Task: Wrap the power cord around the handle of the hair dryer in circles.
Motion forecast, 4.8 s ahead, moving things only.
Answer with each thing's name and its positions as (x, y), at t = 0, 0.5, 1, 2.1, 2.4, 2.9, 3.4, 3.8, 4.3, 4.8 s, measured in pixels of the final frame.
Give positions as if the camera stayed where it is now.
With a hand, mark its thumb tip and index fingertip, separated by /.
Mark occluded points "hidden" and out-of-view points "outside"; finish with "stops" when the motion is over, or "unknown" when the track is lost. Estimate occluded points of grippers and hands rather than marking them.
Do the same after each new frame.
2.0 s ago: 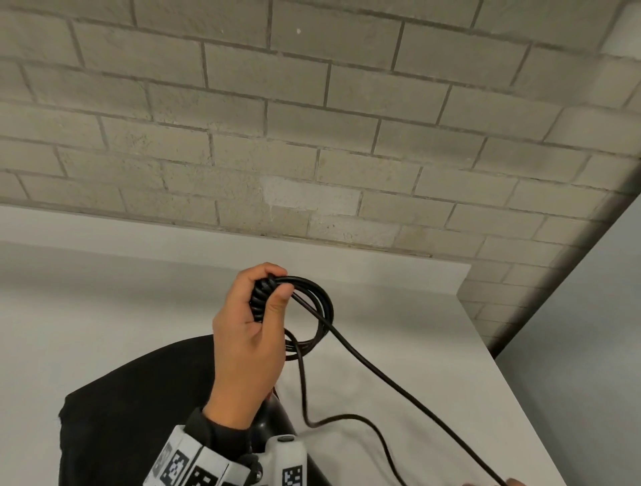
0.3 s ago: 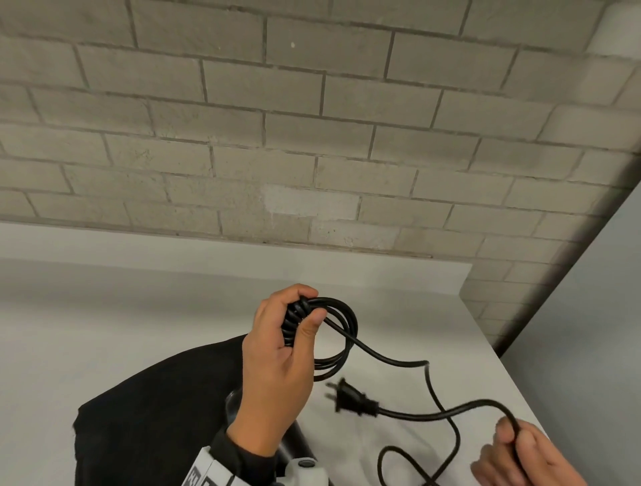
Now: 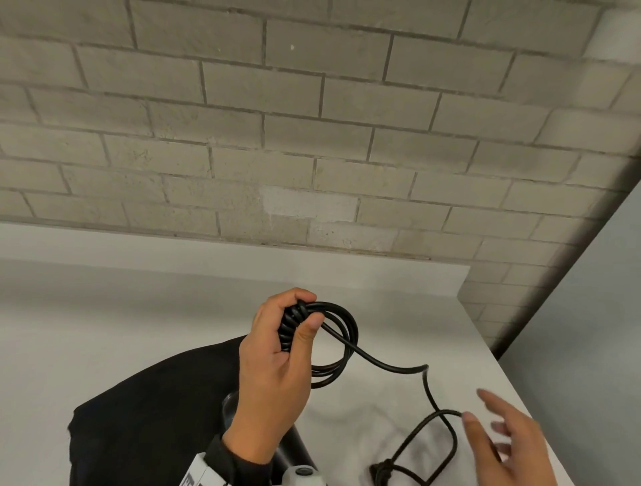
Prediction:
black hair dryer with coiled power cord: (317, 346) (320, 349) (330, 365) (326, 362) (329, 362) (321, 352) (318, 355) (309, 347) (318, 347) (314, 341)
left hand: (316, 318)/(314, 300) (319, 325)/(319, 301) (362, 353)/(336, 315) (329, 340)/(321, 321) (333, 333)/(324, 299) (334, 328)/(326, 311) (331, 330)/(318, 292) (313, 322)/(309, 297) (324, 322)/(318, 298) (315, 314)/(309, 294)
right hand: (457, 407)/(459, 397) (366, 387)/(362, 377) (355, 293)/(349, 292) (332, 359)/(333, 356) (338, 354)/(336, 361) (331, 354)/(341, 351) (349, 336)/(348, 389) (331, 391)/(319, 387) (402, 415)/(381, 416) (464, 410)/(457, 413)

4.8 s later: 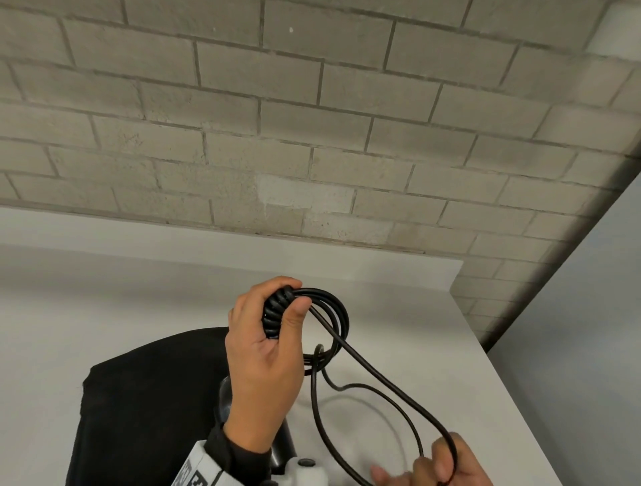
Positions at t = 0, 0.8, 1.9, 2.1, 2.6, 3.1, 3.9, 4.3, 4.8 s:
black hair dryer with coiled power cord: (306, 332) (272, 321) (302, 330) (310, 337) (306, 339) (311, 353) (302, 356) (308, 348) (317, 338)
left hand: (309, 304)/(303, 284) (260, 290)/(258, 278) (299, 302)/(295, 285) (310, 307)/(305, 289) (306, 308)/(301, 287) (347, 343)/(318, 298) (314, 319)/(307, 317) (314, 312)/(308, 304) (323, 311)/(322, 288)
right hand: (453, 401)/(446, 404) (460, 437)/(483, 434) (471, 425)/(448, 420) (423, 425)/(431, 404) (360, 360)/(351, 342) (347, 287)/(343, 281) (334, 307)/(309, 309) (319, 341)/(320, 343) (323, 339)/(345, 316)

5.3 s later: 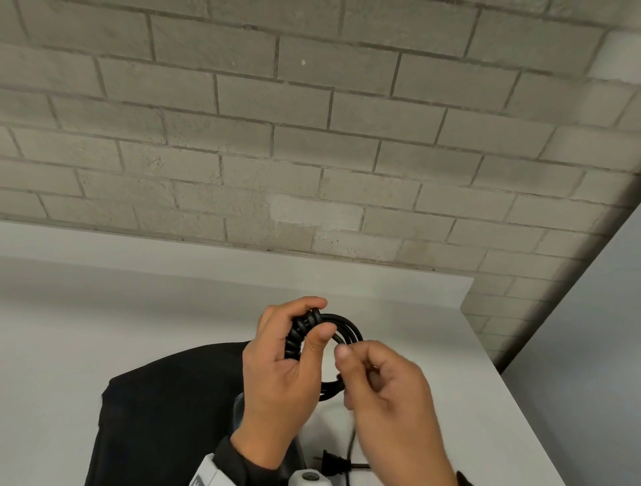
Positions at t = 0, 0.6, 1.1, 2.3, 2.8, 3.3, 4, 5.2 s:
black hair dryer with coiled power cord: (324, 356) (321, 352) (314, 349) hidden hidden hidden (310, 347) (323, 377)
left hand: (329, 325)/(326, 302) (325, 328)/(320, 306) (314, 322)/(309, 297) unknown
right hand: (332, 345)/(336, 378) (341, 386)/(343, 377) (364, 479)/(352, 425) unknown

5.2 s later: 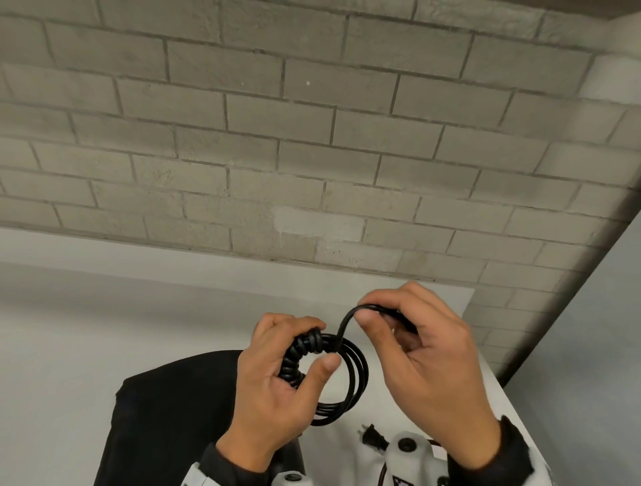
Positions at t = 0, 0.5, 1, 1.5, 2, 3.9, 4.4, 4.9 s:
black hair dryer with coiled power cord: (324, 378) (321, 380) (328, 372) (330, 363) (334, 361) hidden hidden hidden
left hand: (336, 349)/(327, 324) (337, 350)/(326, 337) (334, 345)/(332, 313) (332, 347)/(331, 323) (340, 344)/(336, 319) unknown
right hand: (357, 313)/(357, 310) (340, 318)/(333, 328) (328, 382)/(333, 381) (328, 377)/(337, 362) (326, 373)/(326, 376) unknown

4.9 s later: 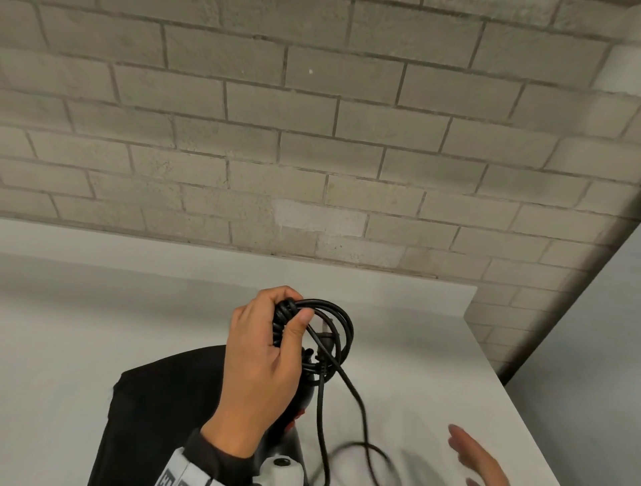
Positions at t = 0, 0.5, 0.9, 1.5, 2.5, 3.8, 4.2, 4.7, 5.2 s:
black hair dryer with coiled power cord: hidden (319, 347) (316, 346) (320, 352) (323, 365) (316, 353) (313, 348) (306, 343) (317, 348)

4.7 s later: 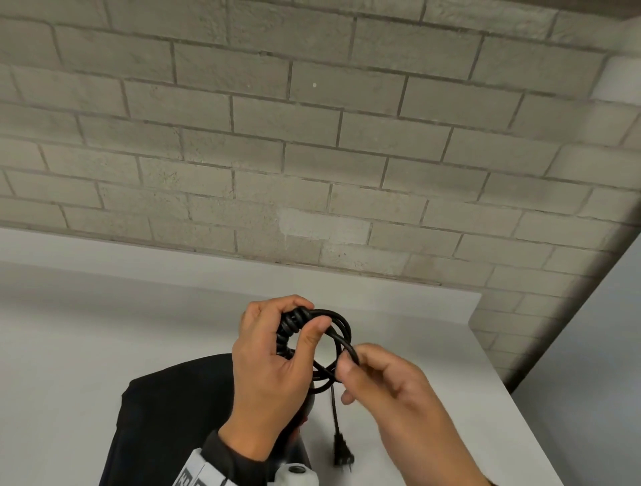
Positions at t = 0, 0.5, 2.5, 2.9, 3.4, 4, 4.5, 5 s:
black hair dryer with coiled power cord: (314, 352) (326, 357) hidden (332, 358) (321, 352) (330, 359) (338, 374) (335, 377)
right hand: (336, 362)/(332, 386) (374, 407)/(366, 432) unknown

